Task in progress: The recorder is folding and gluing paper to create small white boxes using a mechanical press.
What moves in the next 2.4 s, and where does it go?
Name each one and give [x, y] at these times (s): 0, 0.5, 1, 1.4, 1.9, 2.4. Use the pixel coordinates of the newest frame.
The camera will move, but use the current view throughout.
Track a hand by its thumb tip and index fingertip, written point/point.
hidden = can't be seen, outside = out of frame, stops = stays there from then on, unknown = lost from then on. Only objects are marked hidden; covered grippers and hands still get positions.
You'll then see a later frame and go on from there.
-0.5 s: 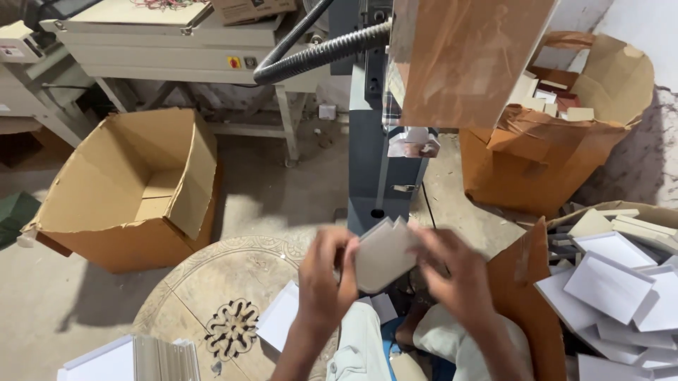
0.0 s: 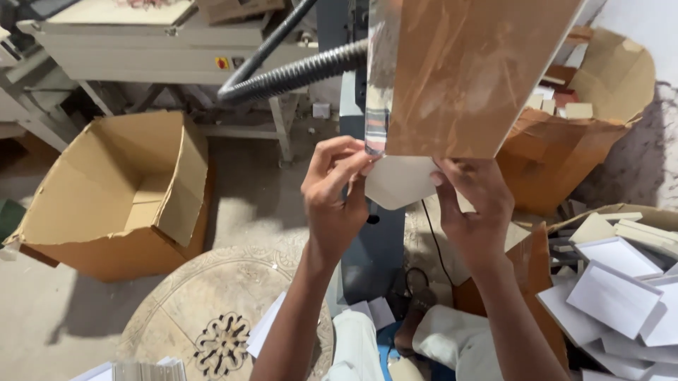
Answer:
small shallow grey-white paperboard box: [400, 178] [421, 193] [397, 180] [407, 176] [399, 179] [394, 185]
left hand: [363, 165]/[374, 150] [397, 186]/[409, 178] [358, 171]/[364, 157] [371, 172]/[380, 159] [369, 182]/[381, 169] [353, 182]/[362, 166]

